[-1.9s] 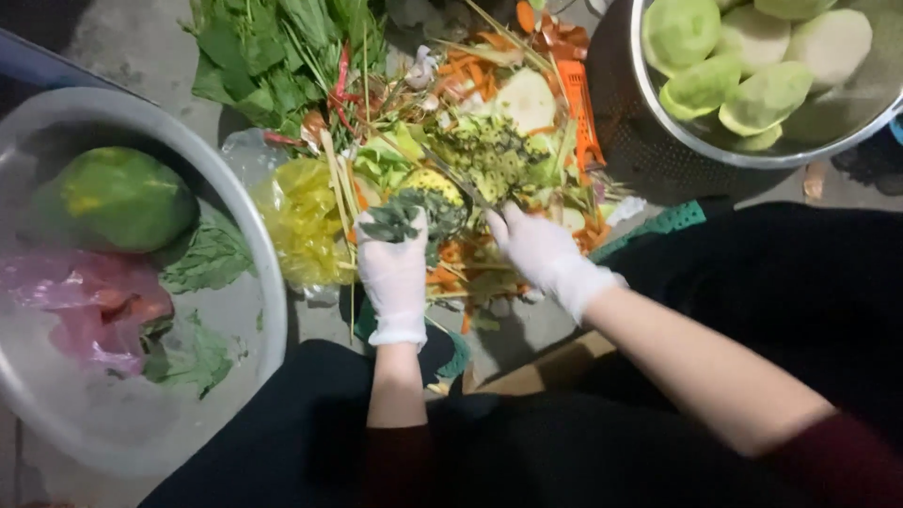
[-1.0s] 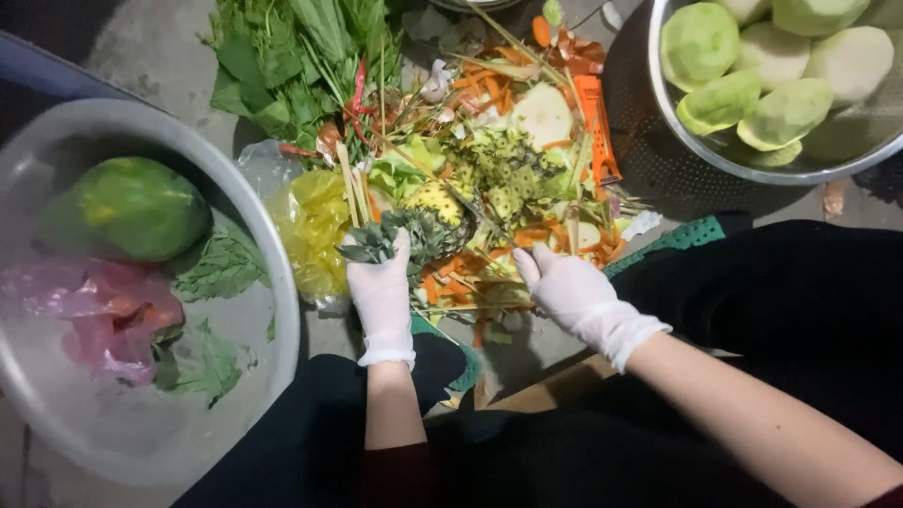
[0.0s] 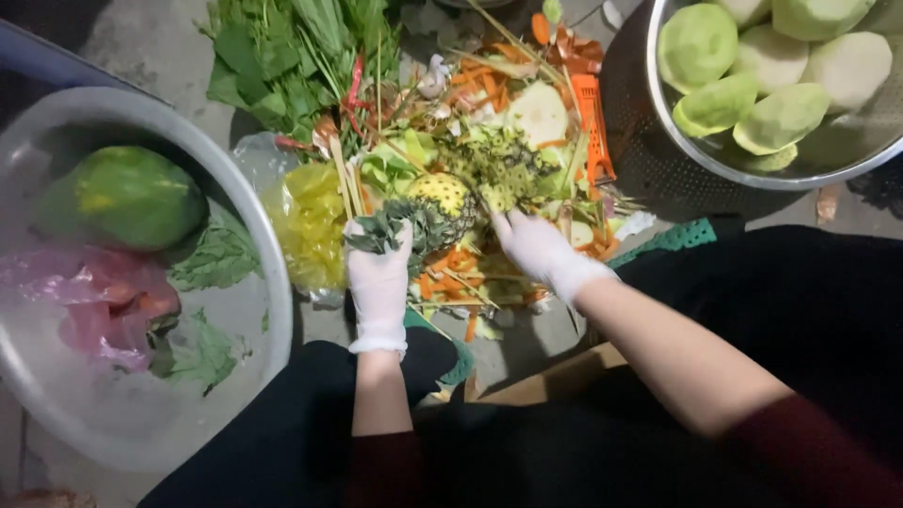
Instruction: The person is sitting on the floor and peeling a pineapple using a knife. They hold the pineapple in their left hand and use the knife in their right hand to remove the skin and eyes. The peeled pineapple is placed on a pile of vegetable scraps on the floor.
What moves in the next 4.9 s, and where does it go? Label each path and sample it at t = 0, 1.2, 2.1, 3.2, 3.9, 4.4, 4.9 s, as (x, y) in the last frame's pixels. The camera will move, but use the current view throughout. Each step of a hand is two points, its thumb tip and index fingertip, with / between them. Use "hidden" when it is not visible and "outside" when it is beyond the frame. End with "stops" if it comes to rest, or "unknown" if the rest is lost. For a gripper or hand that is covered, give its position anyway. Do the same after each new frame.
kitchen knife: (481, 200) (499, 193) (471, 208) (479, 211) (460, 201) (472, 190) (467, 211)
left hand: (409, 226)/(385, 224) (422, 198)/(401, 203) (415, 186)/(399, 200) (408, 203)/(385, 206) (394, 201)/(372, 212) (408, 203)/(385, 206) (381, 210)/(360, 222)
right hand: (490, 217)/(506, 229) (513, 236)/(508, 206) (496, 251)/(486, 216) (501, 246)/(492, 228) (490, 252)/(482, 226) (491, 224)/(485, 208) (492, 247)/(486, 227)

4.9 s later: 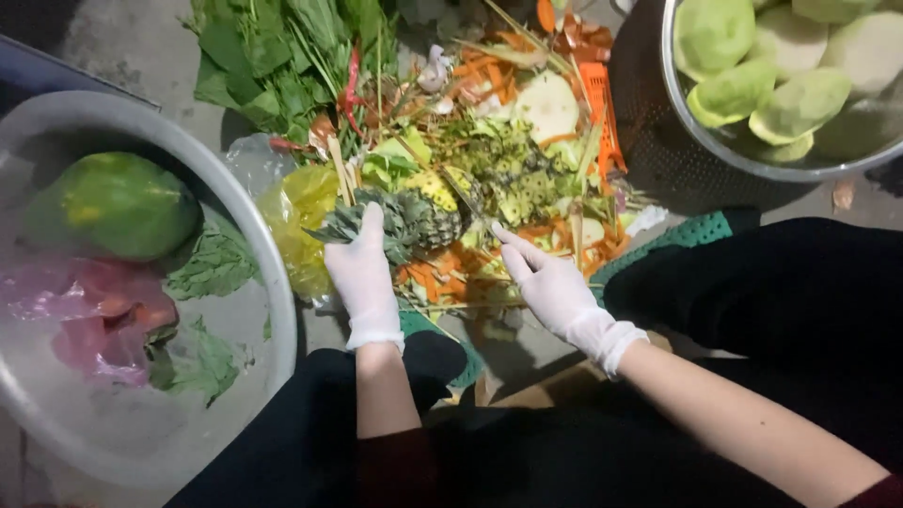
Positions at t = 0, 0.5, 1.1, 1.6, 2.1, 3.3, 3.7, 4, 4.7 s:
pineapple with leafy crown: (418, 216) (428, 203) (416, 216) (417, 206) (415, 214) (447, 230) (447, 221) (440, 213) (437, 216)
kitchen knife: (474, 207) (484, 194) (476, 206) (476, 184) (485, 205) (554, 205) (513, 234) (496, 239) (477, 216)
left hand: (383, 209)/(360, 221) (397, 208)/(374, 210) (368, 212)/(346, 223) (376, 211)/(355, 225) (353, 220)/(335, 230) (455, 282)/(359, 215) (457, 242)/(407, 214) (448, 239)/(407, 206) (445, 247)/(405, 219)
right hand: (501, 245)/(493, 223) (500, 234)/(493, 215) (500, 249)/(490, 226) (497, 221)/(494, 208) (502, 241)/(496, 225) (538, 270)/(536, 275) (541, 275)/(544, 289) (522, 268)/(537, 287) (489, 240)/(523, 258)

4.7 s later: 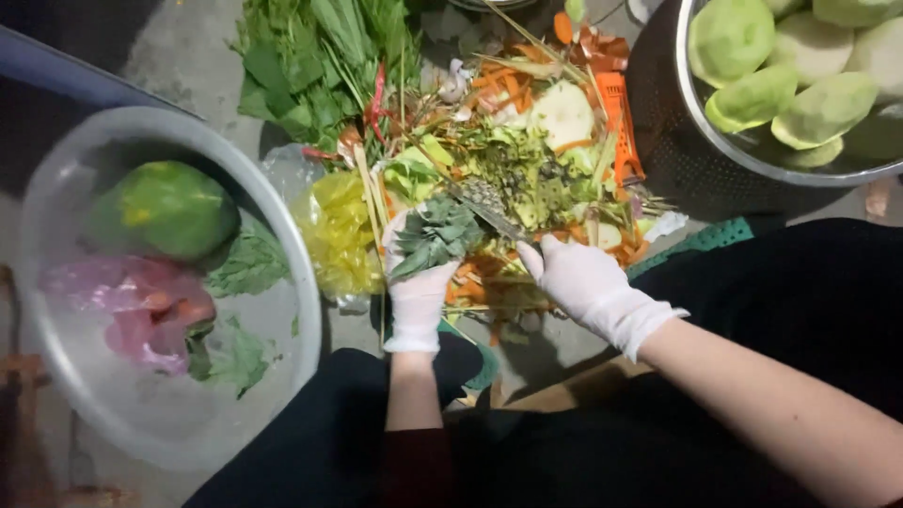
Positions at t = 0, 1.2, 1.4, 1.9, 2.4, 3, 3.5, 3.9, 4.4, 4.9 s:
pineapple with leafy crown: (456, 220) (471, 224) (463, 230) (471, 226) (452, 222) (462, 219) (462, 227) (459, 221) (451, 213) (437, 230)
kitchen knife: (494, 220) (492, 193) (496, 205) (501, 195) (500, 215) (510, 212) (508, 215) (507, 214) (498, 196) (498, 208)
left hand: (463, 251)/(424, 223) (465, 244)/(433, 214) (451, 240)/(420, 217) (439, 229)/(358, 207) (475, 224)/(357, 239) (473, 234)/(400, 223) (470, 236)/(431, 222) (417, 226)/(401, 218) (435, 230)/(371, 213) (398, 239)/(345, 236)
right hand: (505, 243)/(539, 261) (529, 225)/(558, 230) (525, 230)/(552, 237) (523, 212)/(530, 227) (510, 240)/(528, 253) (527, 236)/(545, 252) (506, 198)/(522, 218) (519, 230)/(532, 249) stops

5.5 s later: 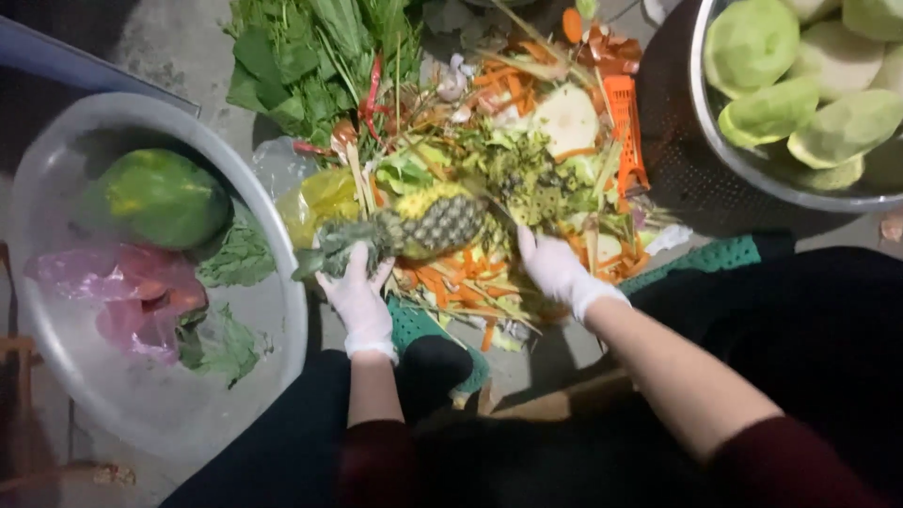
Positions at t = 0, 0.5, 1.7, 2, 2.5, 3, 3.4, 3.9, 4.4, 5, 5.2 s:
pineapple with leafy crown: (420, 226) (430, 233) (429, 232) (431, 233) (431, 232) (424, 232) (427, 230) (439, 216) (437, 213) (440, 216) (430, 223)
kitchen knife: (501, 210) (512, 208) (508, 216) (486, 220) (502, 220) (475, 205) (512, 216) (498, 235) (500, 244) (494, 214) (517, 191)
left hand: (363, 246)/(322, 251) (402, 251)/(356, 242) (383, 257)/(362, 229) (421, 261)/(367, 223) (420, 261)/(365, 224) (417, 261)/(368, 220) (415, 255)/(357, 218) (457, 243)/(406, 205) (458, 204)/(402, 181) (453, 208)/(410, 203) (431, 214)/(391, 202)
right hand: (510, 230)/(521, 252) (518, 226)/(540, 261) (521, 235)/(546, 254) (501, 245)/(528, 264) (510, 238)/(532, 250) (472, 219)/(505, 236) (528, 231)/(546, 244) (516, 273)/(532, 280) (513, 282)/(539, 299) (505, 250)/(527, 257) (533, 232)/(551, 237)

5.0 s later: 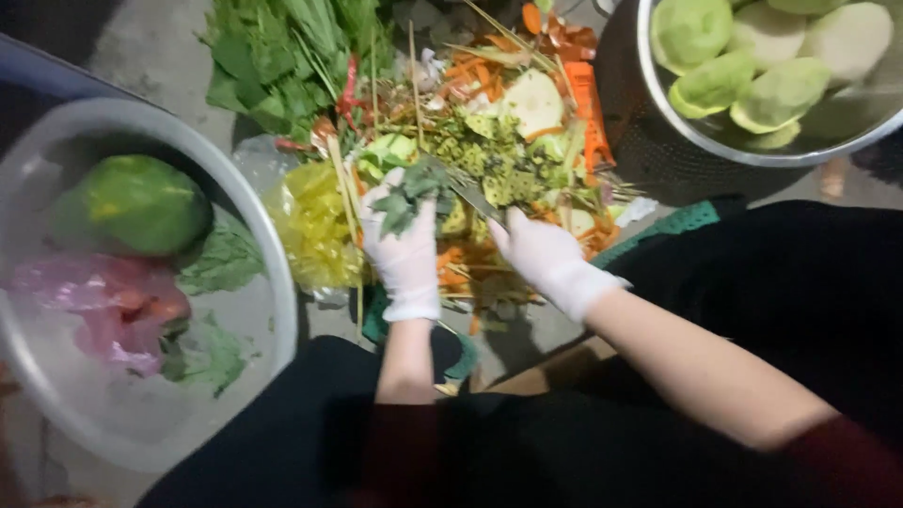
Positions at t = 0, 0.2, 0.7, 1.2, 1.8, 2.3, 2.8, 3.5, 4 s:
pineapple with leafy crown: (427, 200) (419, 208) (416, 222) (423, 220) (421, 215) (426, 217) (416, 214) (415, 217) (426, 215)
kitchen knife: (478, 202) (499, 182) (464, 210) (463, 203) (471, 203) (485, 209) (478, 211) (471, 215) (503, 205)
left hand: (440, 194)/(399, 189) (419, 200)/(380, 189) (414, 223)/(376, 206) (423, 222)/(385, 205) (416, 218)/(383, 199) (408, 224)/(373, 201) (387, 228)/(362, 232) (407, 204)/(373, 198) (397, 206)/(365, 201)
right hand: (491, 234)/(513, 242) (517, 218)/(533, 224) (481, 233)/(510, 251) (476, 229)/(505, 247) (484, 225)/(507, 245) (501, 220)/(516, 234) (492, 235)/(505, 246) (484, 234)/(513, 251) (513, 237)/(519, 242)

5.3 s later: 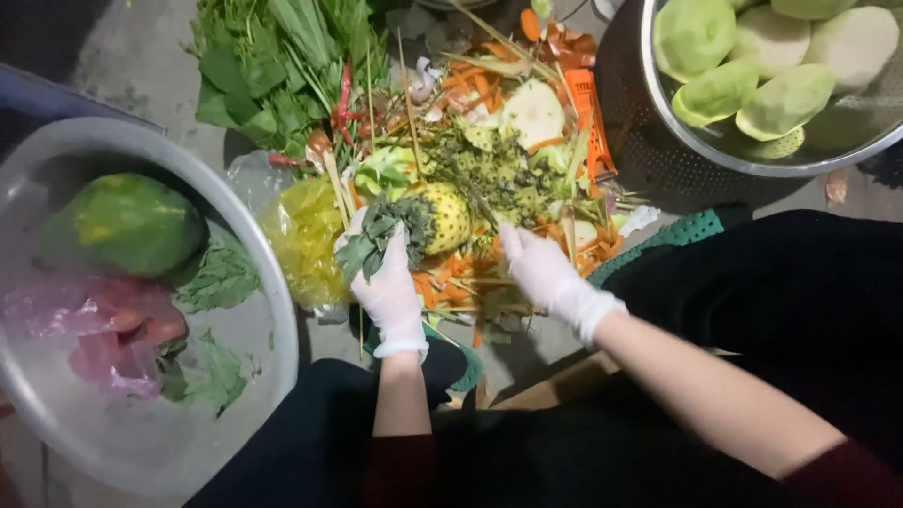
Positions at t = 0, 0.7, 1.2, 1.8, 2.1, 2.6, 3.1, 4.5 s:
kitchen knife: (485, 206) (480, 211) (462, 222) (467, 215) (468, 197) (474, 181) (474, 215) (496, 201)
left hand: (408, 219)/(370, 205) (409, 217)/(368, 203) (390, 222)/(370, 232) (382, 198)/(360, 227) (394, 208)/(366, 219) (352, 211)/(332, 239) (332, 216)/(321, 240) (373, 227)/(335, 248)
right hand: (497, 226)/(504, 242) (493, 241)/(513, 257) (485, 258)/(500, 264) (478, 240)/(500, 259) (474, 213)/(498, 231) (488, 194)/(498, 221) (495, 251)/(516, 263) (510, 229)/(518, 237)

